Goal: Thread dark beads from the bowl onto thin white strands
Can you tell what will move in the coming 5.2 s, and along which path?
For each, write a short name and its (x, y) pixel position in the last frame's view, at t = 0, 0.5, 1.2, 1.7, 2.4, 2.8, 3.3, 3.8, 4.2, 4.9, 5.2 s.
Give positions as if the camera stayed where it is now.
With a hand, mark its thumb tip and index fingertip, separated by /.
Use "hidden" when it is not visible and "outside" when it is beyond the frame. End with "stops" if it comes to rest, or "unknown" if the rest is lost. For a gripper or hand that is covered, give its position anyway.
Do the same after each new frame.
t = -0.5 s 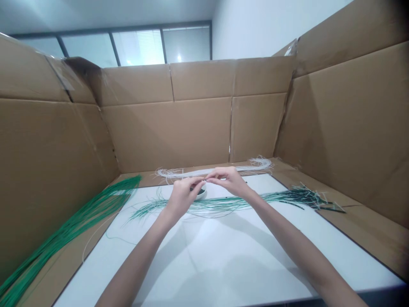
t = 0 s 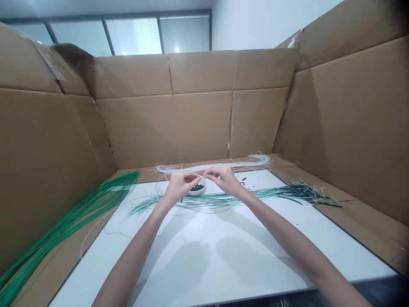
thin strand with dark beads: (198, 177) (185, 175) (182, 172) (186, 172) (191, 169) (192, 167) (195, 169) stops
left hand: (200, 178)/(202, 180) (186, 175)/(190, 175) (183, 172)/(184, 173) (186, 171)/(187, 174) (192, 168)/(192, 170) (192, 166)/(191, 168) (196, 169)/(196, 171) stops
right hand: (204, 176)/(203, 179) (196, 182)/(190, 182) (198, 187)/(193, 189) (194, 180)/(191, 180) (203, 172)/(200, 171) (202, 173)/(201, 171) (208, 168)/(206, 165) stops

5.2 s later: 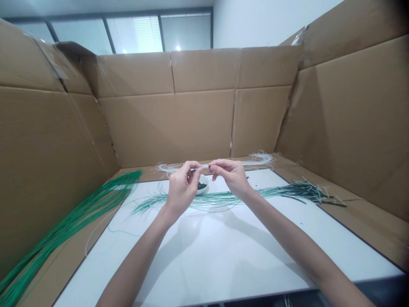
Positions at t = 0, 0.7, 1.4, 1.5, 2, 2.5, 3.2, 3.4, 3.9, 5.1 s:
left hand: (202, 169)/(201, 171) (202, 169)/(202, 171) (203, 171)/(202, 174) (203, 172)/(202, 173) (203, 173)/(203, 173) (207, 174)/(206, 169) (206, 187)/(203, 169) (201, 180)/(202, 173) (195, 175)/(202, 168) (196, 177)/(200, 173)
right hand: (211, 169)/(209, 166) (210, 171)/(207, 168) (211, 169)/(209, 167) (211, 169)/(209, 167) (211, 171)/(208, 166) (211, 170)/(210, 171) (220, 159)/(218, 161) (223, 156)/(222, 158) (227, 154)/(225, 156) (227, 154)/(226, 155)

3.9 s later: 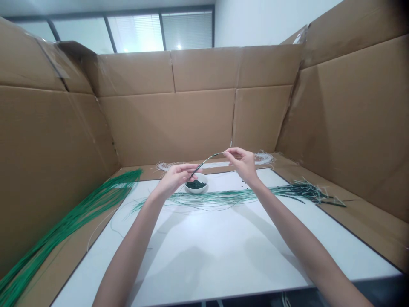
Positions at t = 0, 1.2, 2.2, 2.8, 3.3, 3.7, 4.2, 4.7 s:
thin strand with dark beads: (201, 165) (205, 165) (206, 165) (211, 167) (210, 166) (203, 176) (199, 179) (199, 176)
left hand: (194, 174)/(201, 167) (195, 176)/(199, 172) (197, 175)/(199, 172) (201, 179)/(204, 174) (199, 178)/(205, 172) (202, 177)/(205, 169) (206, 176)/(206, 177) (207, 174)/(206, 177)
right hand: (226, 153)/(224, 155) (226, 153)/(225, 154) (228, 151)/(227, 152) (228, 152)/(227, 153) (228, 151)/(227, 153) (214, 163)/(213, 166) (210, 168)/(208, 171) (209, 168)/(208, 168)

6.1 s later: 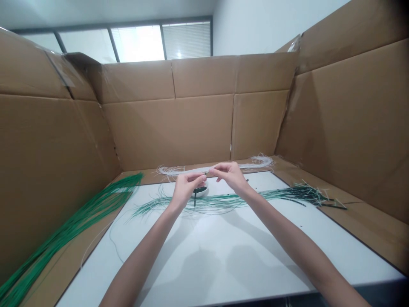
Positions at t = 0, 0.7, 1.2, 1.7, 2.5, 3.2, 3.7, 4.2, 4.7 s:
left hand: (208, 177)/(207, 175) (211, 179)/(208, 171) (210, 177)/(210, 175) (208, 176)/(209, 178) (208, 176)/(209, 178) (208, 176)/(209, 177) (201, 173)/(203, 174) (205, 175)/(199, 167) (206, 179)/(202, 171)
right hand: (210, 170)/(209, 173) (213, 166)/(213, 169) (211, 169)/(210, 172) (211, 170)/(209, 172) (211, 170)/(209, 171) (208, 174)/(205, 176) (210, 180)/(196, 175) (207, 173)/(204, 176) (207, 179)/(204, 179)

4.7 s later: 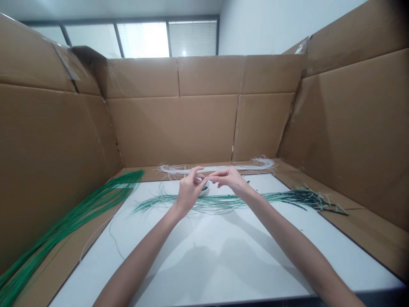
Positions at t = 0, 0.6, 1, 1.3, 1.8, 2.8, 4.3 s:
thin strand with dark beads: (204, 181) (209, 176) (207, 168) (204, 177) (205, 188) stops
left hand: (208, 178)/(204, 170) (204, 176)/(211, 183) (195, 183)/(198, 175) (192, 182)/(190, 185) (190, 181)/(193, 178) (193, 177)/(192, 178) (205, 183)/(203, 185)
right hand: (210, 178)/(207, 178) (220, 165)/(220, 166) (226, 161)/(226, 162) (224, 175)/(224, 176) (221, 196)/(217, 190) (216, 197)/(211, 197) (209, 189)/(208, 194)

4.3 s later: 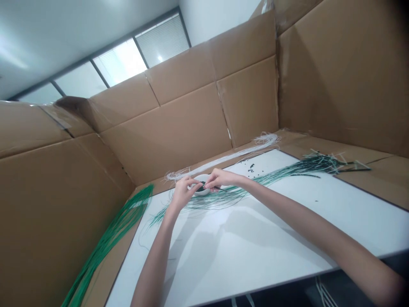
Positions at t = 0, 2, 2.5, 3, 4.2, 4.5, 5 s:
thin strand with dark beads: (203, 185) (282, 164) hidden hidden hidden hidden hidden
thin white strand: hidden hidden hidden hidden (178, 158) (162, 176) (163, 180)
thin green strand: hidden hidden hidden hidden hidden (150, 196) (156, 188)
left hand: (202, 183)/(202, 185) (155, 213)/(155, 209) (179, 191)/(178, 190) (183, 184)/(180, 183) unknown
right hand: (205, 188)/(208, 193) (293, 159)/(286, 159) (178, 185)/(179, 182) unknown

